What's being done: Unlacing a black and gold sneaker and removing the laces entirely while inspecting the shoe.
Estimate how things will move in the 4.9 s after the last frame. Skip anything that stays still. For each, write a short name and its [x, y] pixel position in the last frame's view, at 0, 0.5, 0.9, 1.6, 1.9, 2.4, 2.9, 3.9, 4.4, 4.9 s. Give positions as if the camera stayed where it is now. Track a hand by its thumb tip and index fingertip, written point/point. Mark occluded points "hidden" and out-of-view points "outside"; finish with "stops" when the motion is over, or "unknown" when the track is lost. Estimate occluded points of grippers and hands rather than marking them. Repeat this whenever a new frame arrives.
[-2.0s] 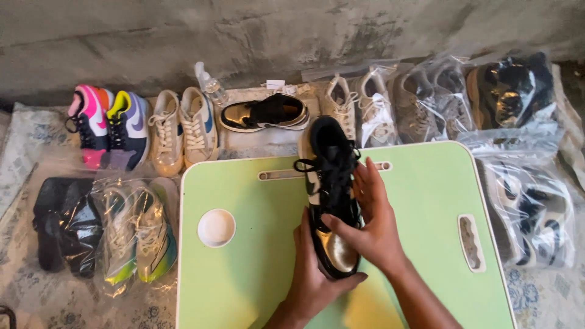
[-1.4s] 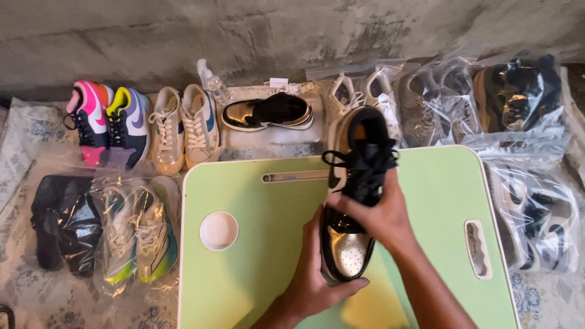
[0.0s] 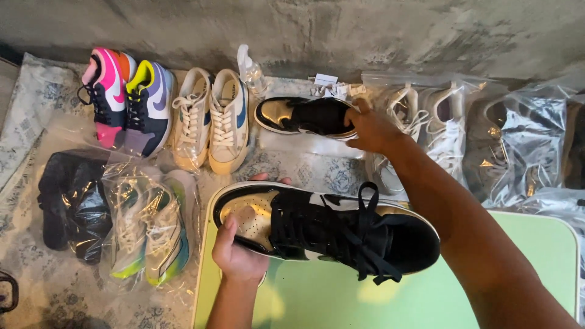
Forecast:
black and gold sneaker with laces: [324, 228] [323, 229] [323, 234] [321, 229] [329, 228] [331, 218] [340, 197] [318, 165] [315, 172] [334, 173]
black and gold sneaker without laces: [307, 118] [315, 125] [353, 131] [493, 291] [379, 323] [374, 314] stops
left hand: [233, 219]/[265, 178] [237, 219]/[264, 179] [242, 218]/[262, 177] [227, 213]/[268, 187] [229, 212]/[266, 180] [233, 198]/[262, 169] [248, 203]/[225, 173] [274, 190]/[265, 183] stops
right hand: [348, 146]/[349, 124] [345, 154]/[352, 130] [402, 170]/[414, 147] outside outside [416, 294]/[455, 213] [396, 233]/[403, 165] [350, 188]/[352, 146] [348, 195]/[348, 154] [363, 171]/[365, 148]

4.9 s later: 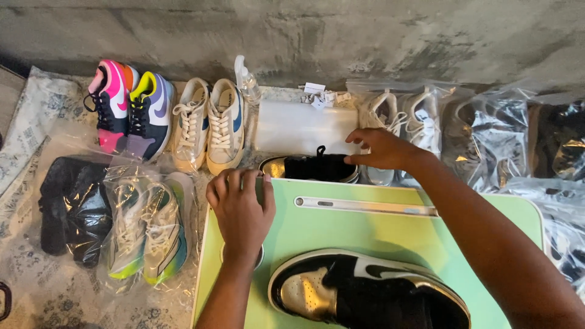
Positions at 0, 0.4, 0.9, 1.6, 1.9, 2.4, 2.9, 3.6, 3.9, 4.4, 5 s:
black and gold sneaker without laces: [367, 294] [367, 294] [373, 290] [370, 237] [372, 232] [373, 225] [380, 217] [381, 219] [359, 241] [371, 241] [368, 237]
left hand: [268, 176]/[259, 173] [267, 180]/[259, 175] outside/[348, 265] [328, 290]/[347, 239] [319, 277]/[343, 231] [320, 294]/[345, 228] [262, 204]/[317, 201] [307, 270]/[323, 211] [299, 275]/[359, 236] [372, 294]/[358, 211] [374, 261]/[356, 222]
right hand: [349, 163]/[350, 144] [422, 249]/[405, 219] outside/[430, 273] [451, 247]/[446, 221] [457, 246]/[445, 226] [463, 242]/[449, 227] [470, 295]/[461, 223] [484, 271]/[463, 219] [458, 250]/[437, 220] [411, 277]/[423, 223] [380, 278]/[405, 226]

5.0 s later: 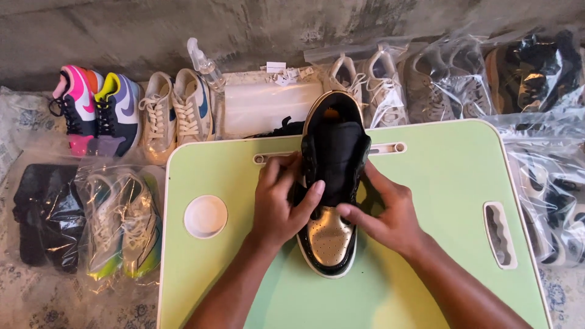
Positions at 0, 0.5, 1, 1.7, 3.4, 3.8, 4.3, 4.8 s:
left hand: [323, 185]/[306, 156] [307, 181]/[307, 165] [312, 184]/[306, 158] [324, 215]/[330, 203] [326, 226]/[335, 206] [329, 209]/[336, 193] [323, 201]/[326, 181] [324, 189]/[294, 138]
right hand: [339, 210]/[357, 155] [369, 202]/[389, 140] [320, 150]/[334, 137] [358, 249]/[338, 219] unknown

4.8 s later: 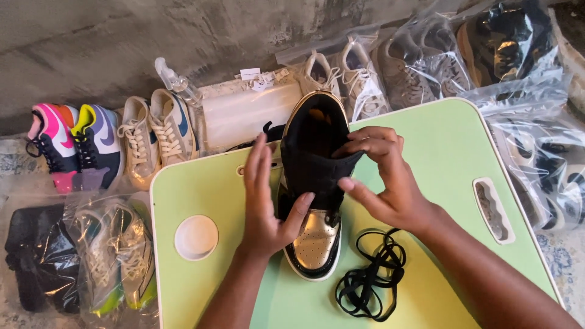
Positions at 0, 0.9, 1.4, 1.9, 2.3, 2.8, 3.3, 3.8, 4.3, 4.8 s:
left hand: [306, 194]/[265, 148] [308, 201]/[292, 149] [318, 159]/[306, 141] [311, 131]/[302, 135] [325, 148]/[322, 129] [325, 145]/[312, 142] [325, 154]/[320, 135] [325, 149]/[322, 130] stops
right hand: [345, 185]/[352, 151] [345, 169]/[352, 152] [350, 162]/[343, 162] [348, 151]/[350, 156] [343, 156]/[352, 157] [344, 157]/[356, 157] [331, 177]/[347, 152] [322, 247]/[303, 204] [329, 266]/[306, 221] [322, 236]/[310, 200]

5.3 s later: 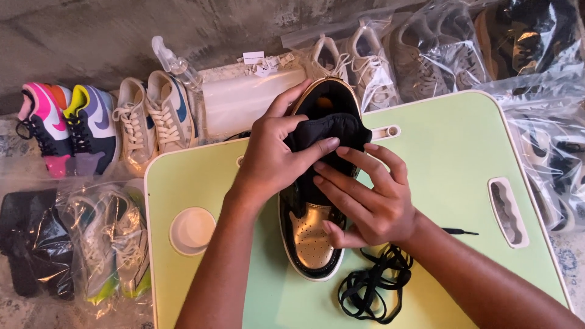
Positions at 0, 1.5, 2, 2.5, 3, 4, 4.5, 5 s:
left hand: [333, 138]/[329, 124] [333, 133]/[335, 126] [324, 128]/[322, 130] [321, 120]/[315, 125] [309, 118]/[319, 127] [310, 111]/[318, 130] [315, 118]/[323, 126] [323, 127]/[331, 123]
right hand: [325, 222]/[317, 180] [351, 150]/[351, 127] [353, 145]/[351, 132] [348, 141]/[352, 130] [354, 137]/[356, 132] [363, 126]/[357, 135] [366, 134]/[343, 127] [359, 129]/[355, 139]

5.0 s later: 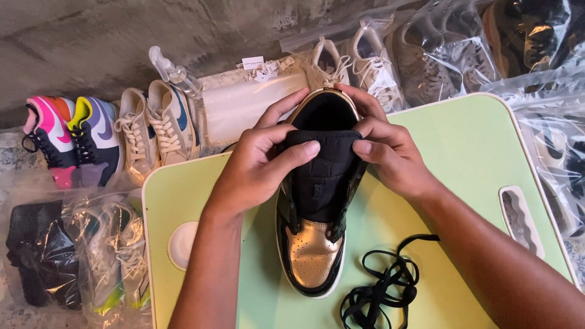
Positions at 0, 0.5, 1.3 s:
left hand: [315, 145]/[325, 138] [312, 131]/[314, 142] [322, 142]/[323, 137]
right hand: [355, 144]/[351, 154] [350, 175]/[348, 150] [348, 177]/[355, 110]

